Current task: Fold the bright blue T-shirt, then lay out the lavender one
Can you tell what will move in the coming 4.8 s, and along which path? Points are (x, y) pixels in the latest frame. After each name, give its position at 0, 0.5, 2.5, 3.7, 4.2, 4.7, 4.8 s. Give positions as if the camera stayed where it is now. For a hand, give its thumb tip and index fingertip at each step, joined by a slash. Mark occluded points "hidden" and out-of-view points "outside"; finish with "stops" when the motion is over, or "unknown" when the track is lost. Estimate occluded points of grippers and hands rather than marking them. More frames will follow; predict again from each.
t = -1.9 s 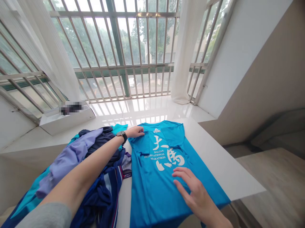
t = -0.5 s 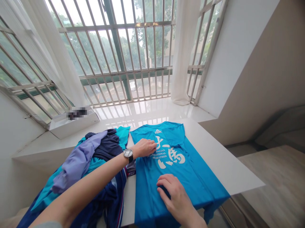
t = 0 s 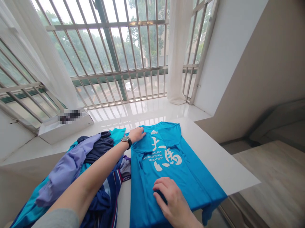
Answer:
bright blue printed T-shirt: (166, 166) (166, 167) (167, 178) (170, 193) (166, 182) (163, 174) (163, 174)
left hand: (146, 133)/(144, 132) (146, 134)/(145, 131) outside outside (177, 153)/(176, 155) (185, 132)/(181, 131) (185, 130)/(178, 132)
right hand: (157, 193)/(153, 192) (157, 192)/(153, 191) (222, 209)/(221, 199) outside unknown

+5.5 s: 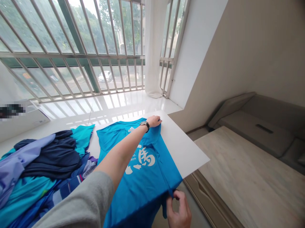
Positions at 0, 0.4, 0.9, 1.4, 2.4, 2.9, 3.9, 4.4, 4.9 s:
bright blue printed T-shirt: (137, 170) (138, 168) (137, 170) (141, 174) (141, 180) hidden hidden hidden outside
left hand: (161, 121)/(159, 122) (161, 119)/(159, 119) (156, 127)/(155, 125) (151, 199)/(153, 200) outside unknown
right hand: (171, 195)/(171, 195) (171, 202)/(169, 201) (173, 193)/(179, 182) (173, 196)/(172, 188) unknown

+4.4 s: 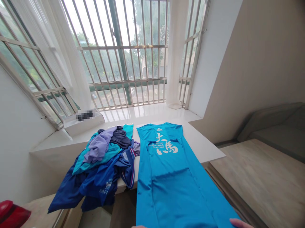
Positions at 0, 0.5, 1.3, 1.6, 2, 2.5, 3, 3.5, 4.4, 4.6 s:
bright blue printed T-shirt: hidden (169, 168) (166, 152) (165, 150) (165, 150) (166, 151) (164, 148) stops

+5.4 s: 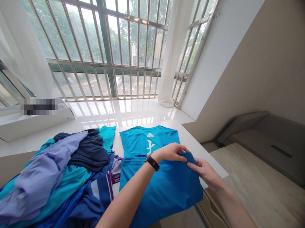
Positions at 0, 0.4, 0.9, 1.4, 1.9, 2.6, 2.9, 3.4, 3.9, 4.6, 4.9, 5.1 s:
bright blue printed T-shirt: (156, 166) (156, 165) (158, 164) (156, 167) (158, 167) (158, 166) (160, 167) (158, 156) (158, 155) (159, 154) (161, 151) (161, 151)
left hand: (188, 161)/(190, 155) (179, 169)/(177, 157) (168, 158)/(167, 152) (128, 157)/(130, 157) (130, 161)/(128, 161) (128, 159)/(128, 159) (133, 162)/(132, 155) (155, 166)/(149, 151) (127, 181)/(121, 186) (135, 152)/(129, 158) (135, 151)/(128, 155) (135, 148)/(129, 151)
right hand: (188, 162)/(182, 160) (187, 155)/(182, 154) (183, 153)/(182, 152) (183, 155)/(181, 151) (183, 153)/(182, 154) (182, 151)/(182, 153) (180, 151)/(179, 147) (167, 154)/(168, 143) unknown

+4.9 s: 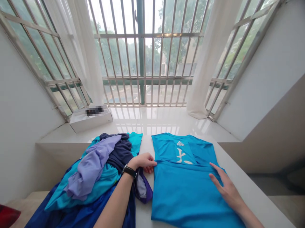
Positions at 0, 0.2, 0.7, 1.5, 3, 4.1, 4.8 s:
bright blue printed T-shirt: (190, 174) (190, 174) (191, 177) (191, 181) (192, 181) (188, 179) (191, 178)
left hand: (161, 165)/(153, 167) (160, 161)/(154, 163) (157, 162)/(156, 156) (157, 197)/(151, 203) (158, 195)/(160, 192) (196, 225)/(192, 184) (166, 168)/(166, 165)
right hand: (211, 175)/(210, 164) (213, 174)/(211, 164) (243, 195)/(243, 194) (241, 210)/(240, 214) (251, 213)/(259, 223) (210, 205)/(211, 182) (213, 171)/(209, 169)

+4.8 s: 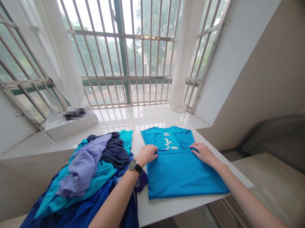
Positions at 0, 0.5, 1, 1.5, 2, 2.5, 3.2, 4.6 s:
bright blue printed T-shirt: (177, 158) (177, 157) (177, 158) (176, 158) (175, 158) (174, 164) (175, 159) (175, 159)
left hand: (157, 155)/(157, 152) (158, 155)/(155, 152) (157, 155)/(155, 152) (156, 150)/(154, 151) (163, 156)/(161, 149) (165, 172)/(163, 157) (143, 134)/(144, 134) (148, 131)/(147, 131)
right hand: (192, 149)/(190, 148) (191, 148)/(192, 149) (192, 148)/(193, 148) (191, 147)/(192, 148) (185, 155)/(185, 147) (186, 165)/(187, 154) (152, 135)/(151, 135) (144, 135)/(145, 135)

